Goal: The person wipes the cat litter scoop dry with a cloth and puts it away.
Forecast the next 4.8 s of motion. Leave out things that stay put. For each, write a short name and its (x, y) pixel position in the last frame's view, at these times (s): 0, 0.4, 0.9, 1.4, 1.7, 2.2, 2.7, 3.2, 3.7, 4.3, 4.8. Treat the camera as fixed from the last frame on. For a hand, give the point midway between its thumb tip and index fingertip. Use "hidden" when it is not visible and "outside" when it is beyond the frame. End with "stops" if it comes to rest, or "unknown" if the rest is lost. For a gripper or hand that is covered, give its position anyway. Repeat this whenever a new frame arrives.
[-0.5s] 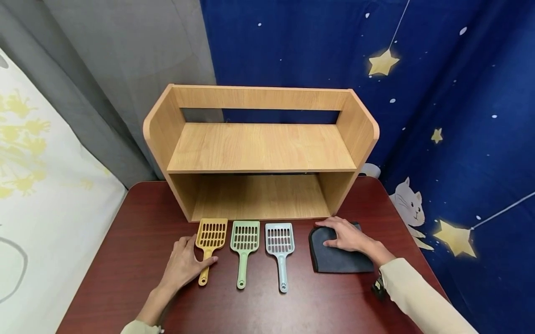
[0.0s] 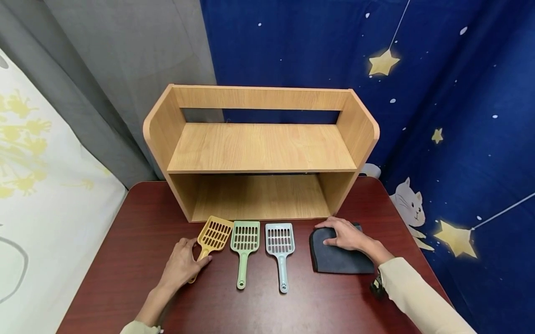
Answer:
yellow litter scoop: (211, 241) (209, 240) (206, 237) (215, 230) (226, 224) (243, 221) (258, 220) (271, 220) stops
folded dark gray cloth: (341, 250) (341, 251) (342, 249) (338, 242) (337, 235) (334, 230) (329, 221) (310, 220) (288, 222) (300, 221) (291, 224)
left hand: (197, 250) (195, 254) (188, 249) (199, 238) (209, 231) (227, 225) (240, 225) (254, 222) (262, 222) stops
right hand: (315, 236) (317, 235) (324, 226) (329, 219) (332, 217) (335, 214) (324, 206) (295, 203) (271, 211) (284, 208) (273, 212)

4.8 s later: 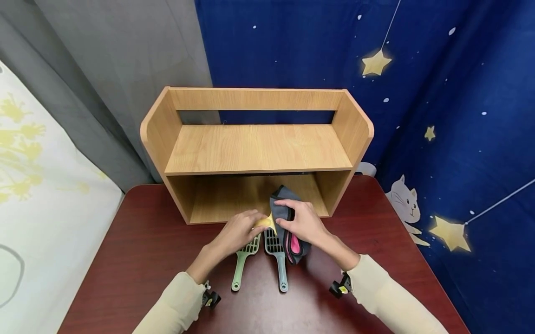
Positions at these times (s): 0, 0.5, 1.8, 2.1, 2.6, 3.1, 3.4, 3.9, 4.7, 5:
yellow litter scoop: (269, 223) (269, 219) (283, 231) (274, 228) (283, 231) (273, 228) (267, 220) (269, 215) stops
folded dark gray cloth: (289, 223) (304, 221) (284, 208) (302, 210) (282, 206) (299, 209) (310, 214) (300, 221) (288, 227) (298, 221)
left hand: (262, 224) (253, 222) (265, 233) (257, 229) (266, 233) (254, 228) (248, 223) (250, 220) stops
right hand: (271, 212) (298, 204) (286, 203) (300, 201) (283, 203) (299, 200) (309, 197) (304, 199) (296, 201) (305, 198)

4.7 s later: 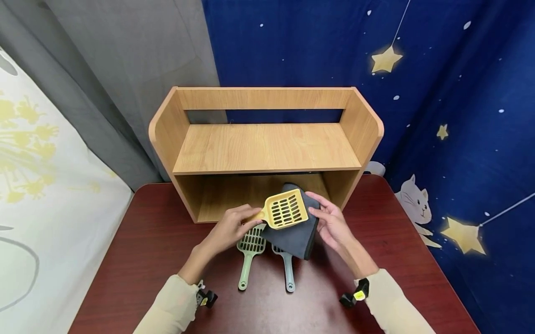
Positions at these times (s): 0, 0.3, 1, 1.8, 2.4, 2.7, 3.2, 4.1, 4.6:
folded dark gray cloth: (295, 227) (305, 221) (285, 231) (313, 215) (305, 223) (291, 223) (294, 222) (289, 228) (307, 224)
right hand: (303, 201) (312, 197) (296, 205) (319, 197) (305, 212) (283, 218) (291, 212) (280, 221) (308, 214)

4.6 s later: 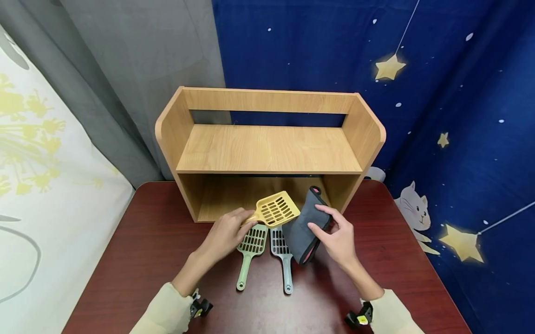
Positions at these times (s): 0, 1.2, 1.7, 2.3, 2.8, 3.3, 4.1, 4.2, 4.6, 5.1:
yellow litter scoop: (268, 212) (233, 147) (225, 141) (228, 141) (232, 138) stops
folded dark gray cloth: (307, 226) (325, 232) (327, 232) (327, 231) (328, 231) (330, 229) (336, 228) stops
left hand: (251, 218) (218, 154) (210, 146) (221, 147) (227, 145) (225, 145) (234, 209) (235, 216) (237, 235) (241, 249)
right hand: (308, 216) (327, 220) (329, 220) (328, 220) (329, 219) (331, 217) (337, 217) (337, 217) (339, 219) (338, 222)

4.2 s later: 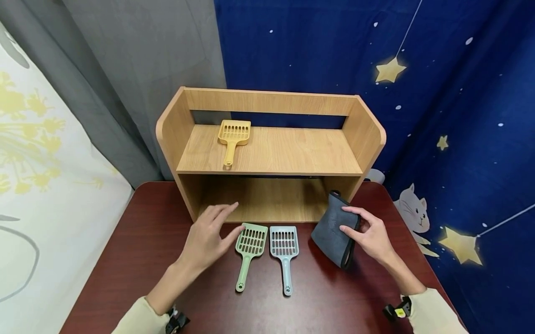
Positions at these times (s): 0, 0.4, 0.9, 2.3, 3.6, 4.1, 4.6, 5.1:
green litter scoop: (249, 250) (249, 250) (249, 250) (241, 245) (234, 238) (251, 231) (276, 228) (278, 229)
folded dark gray cloth: (336, 230) (337, 232) (336, 234) (335, 235) (335, 230) (331, 224) (318, 225) (301, 227)
left hand: (235, 217) (237, 236) (240, 250) (229, 247) (218, 245) (236, 236) (261, 230) (273, 231)
right hand: (337, 219) (338, 221) (338, 223) (338, 224) (338, 219) (330, 212) (308, 209) (282, 216)

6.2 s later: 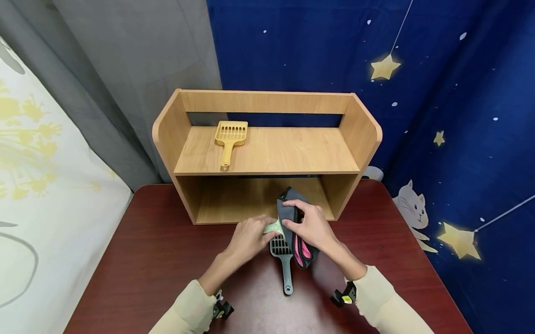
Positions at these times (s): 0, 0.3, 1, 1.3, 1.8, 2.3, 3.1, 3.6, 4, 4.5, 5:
green litter scoop: (277, 228) (280, 225) (279, 231) (284, 237) (291, 240) (279, 235) (284, 239) (274, 226) (278, 220) (283, 217) (277, 221)
folded dark gray cloth: (297, 226) (307, 225) (322, 218) (314, 216) (289, 214) (310, 216) (303, 215) (320, 223) (308, 228) (281, 241) (310, 224)
left hand: (272, 229) (269, 227) (264, 232) (269, 237) (276, 240) (263, 235) (269, 237) (258, 228) (261, 225) (267, 223) (261, 226)
right hand: (278, 213) (292, 213) (316, 205) (311, 207) (292, 209) (309, 207) (301, 208) (321, 204) (314, 204) (297, 215) (316, 199)

